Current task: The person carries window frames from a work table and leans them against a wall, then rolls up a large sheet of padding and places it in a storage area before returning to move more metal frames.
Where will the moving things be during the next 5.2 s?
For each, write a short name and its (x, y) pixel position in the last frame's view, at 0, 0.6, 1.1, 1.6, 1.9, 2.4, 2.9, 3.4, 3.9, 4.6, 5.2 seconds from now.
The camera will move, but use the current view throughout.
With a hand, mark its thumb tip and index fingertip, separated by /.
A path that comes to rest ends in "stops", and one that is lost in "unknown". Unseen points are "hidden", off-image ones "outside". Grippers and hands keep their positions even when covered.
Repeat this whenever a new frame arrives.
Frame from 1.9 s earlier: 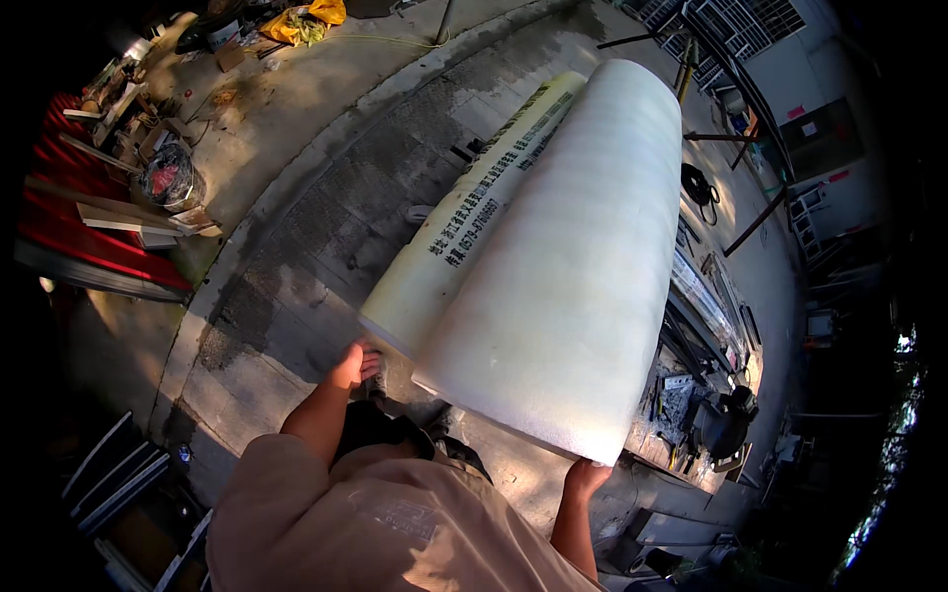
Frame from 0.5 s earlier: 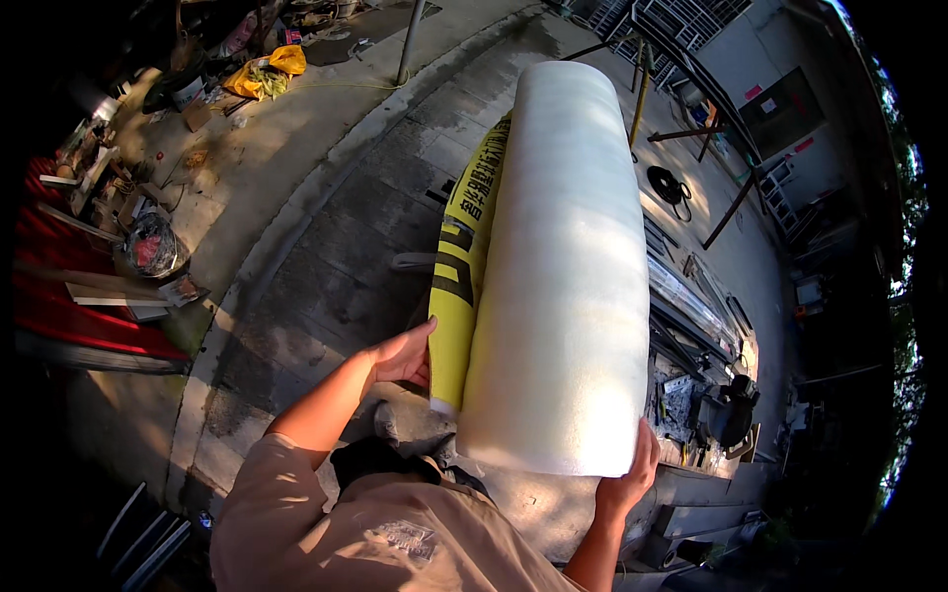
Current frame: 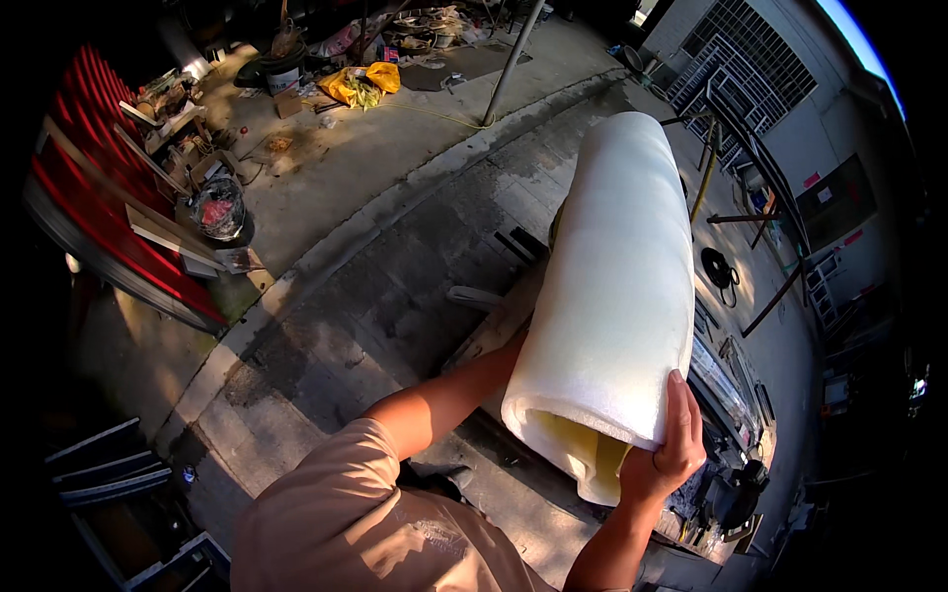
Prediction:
white and yellow foam padding sheet: (610, 296) (612, 250) (463, 306) (266, 370) (181, 375) (126, 344) (83, 323) (48, 290) hidden hidden hidden
left hand: (578, 348)/(586, 333) (632, 402)/(627, 344) (468, 564)/(454, 520) (216, 557)/(208, 529) (128, 534)/(123, 513) (57, 431)/(56, 413) unknown
right hand: (663, 419)/(680, 373) (735, 454)/(752, 432) (665, 539)/(665, 553) outside outside unknown

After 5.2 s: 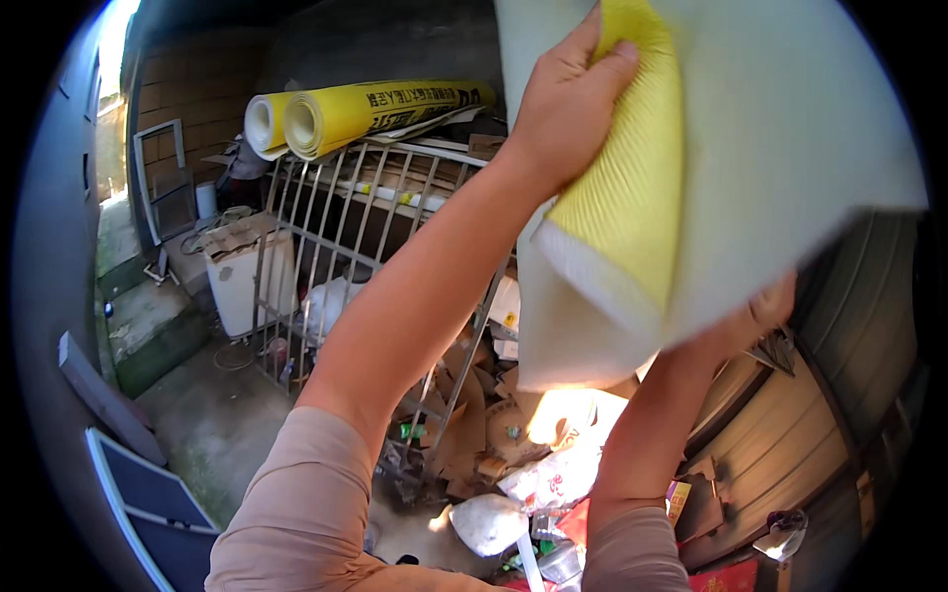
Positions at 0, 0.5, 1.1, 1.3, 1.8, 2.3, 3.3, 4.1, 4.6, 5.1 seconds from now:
white and yellow foam padding sheet: (696, 170) (550, 133) (632, 184) (632, 184) hidden hidden hidden hidden hidden hidden
left hand: (640, 59)/(638, 27) (433, 176)/(422, 169) (473, 417)/(481, 420) (517, 499)/(528, 500) outside outside unknown
right hand: (726, 221)/(746, 184) (509, 168)/(506, 151) (505, 460)/(508, 455) outside unknown

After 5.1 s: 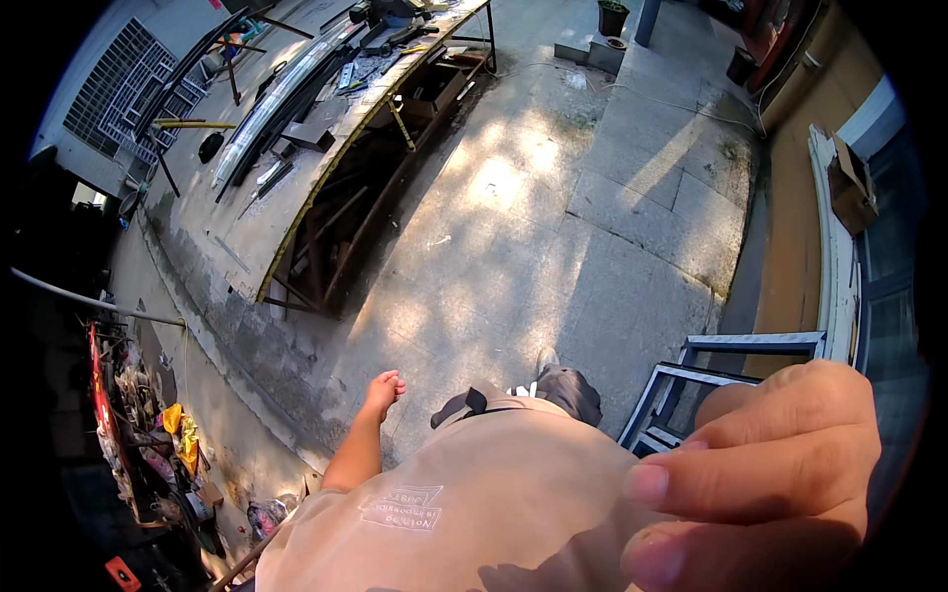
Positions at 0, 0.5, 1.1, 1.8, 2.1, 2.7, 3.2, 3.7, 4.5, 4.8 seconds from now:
left hand: (398, 380)/(401, 374) (439, 378)/(443, 378) (405, 229)/(407, 229) (483, 242)/(481, 248) (457, 212)/(455, 217) (414, 184)/(412, 189) (521, 194)/(522, 203) (542, 191)/(540, 200) (509, 259)/(509, 265) (459, 272)/(461, 280)
right hand: (695, 566)/(698, 510) outside outside outside outside outside outside outside (485, 111)/(490, 110) (410, 157)/(407, 157)

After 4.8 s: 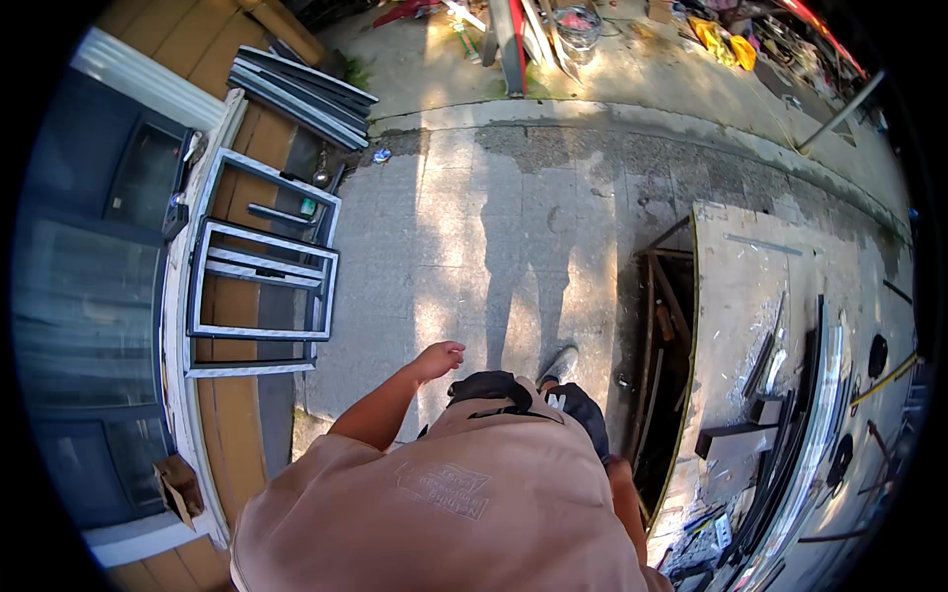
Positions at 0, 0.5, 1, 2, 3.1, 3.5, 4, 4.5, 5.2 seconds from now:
left hand: (459, 358)/(463, 351) (470, 373)/(471, 375) (485, 131)/(486, 134) (669, 61)/(669, 62) (803, 116)/(801, 119) (846, 137)/(843, 140) (866, 176)/(862, 177) (886, 199)/(884, 201) (887, 191)/(885, 192)
right hand: (596, 467)/(601, 465) (685, 282)/(682, 288) (649, 316)/(650, 306) (716, 215)/(712, 220) (830, 211)/(826, 215) (809, 221)/(805, 224) (886, 234)/(882, 236) (871, 223)/(868, 223) (909, 271)/(907, 272)

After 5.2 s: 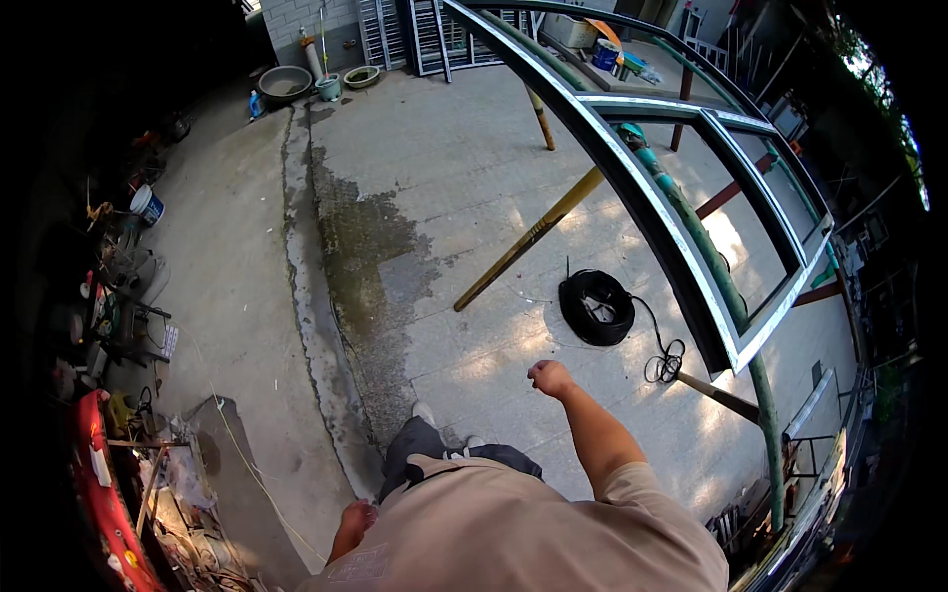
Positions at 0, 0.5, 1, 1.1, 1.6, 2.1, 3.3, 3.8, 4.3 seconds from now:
left hand: (369, 503)/(374, 502) (320, 328)/(324, 327) (328, 259)/(332, 261) (331, 261)/(336, 264) (331, 159)/(334, 159) (346, 87)/(348, 90) outside outside outside
right hand: (533, 375)/(534, 380) (531, 378)/(532, 380) (495, 240)/(502, 245) (469, 184)/(474, 188) (443, 134)/(447, 139) (449, 137)/(450, 141) (442, 70)/(443, 74) (474, 41)/(473, 45) (440, 56)/(437, 59)

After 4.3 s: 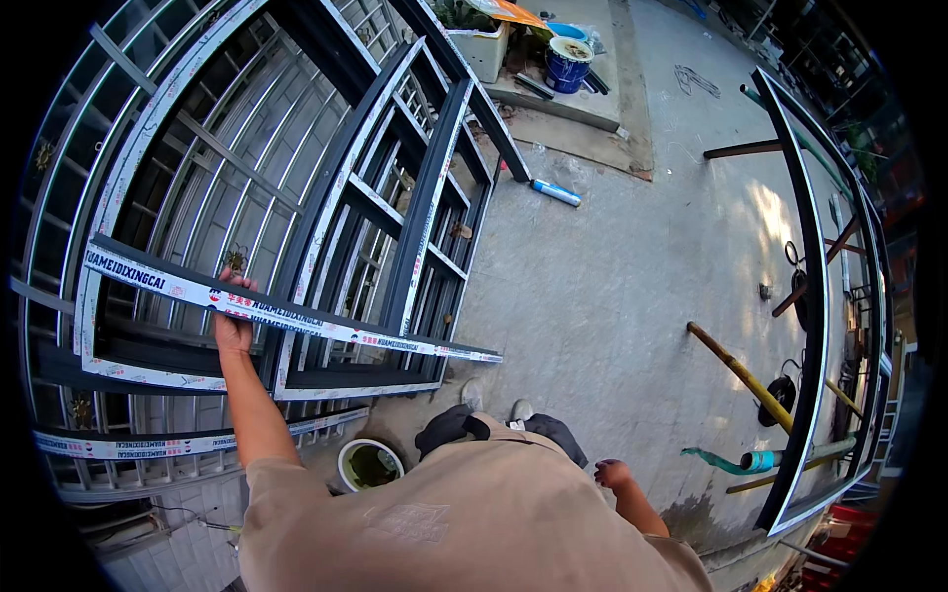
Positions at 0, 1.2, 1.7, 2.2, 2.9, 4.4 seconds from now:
H-shaped dark metal frame: (430, 200) (533, 147) (594, 166) (608, 195) (647, 184) (682, 260)
left hand: (217, 291)/(229, 273) (670, 198)/(636, 134) (746, 273)/(761, 215) (578, 167)/(568, 180) (611, 155)/(614, 168) (694, 204)/(682, 212)
right hand: (596, 463)/(592, 466) (649, 276)/(646, 263) (797, 299)/(788, 279) (788, 344)/(783, 337) (788, 377)/(785, 372) (535, 278)/(522, 271)

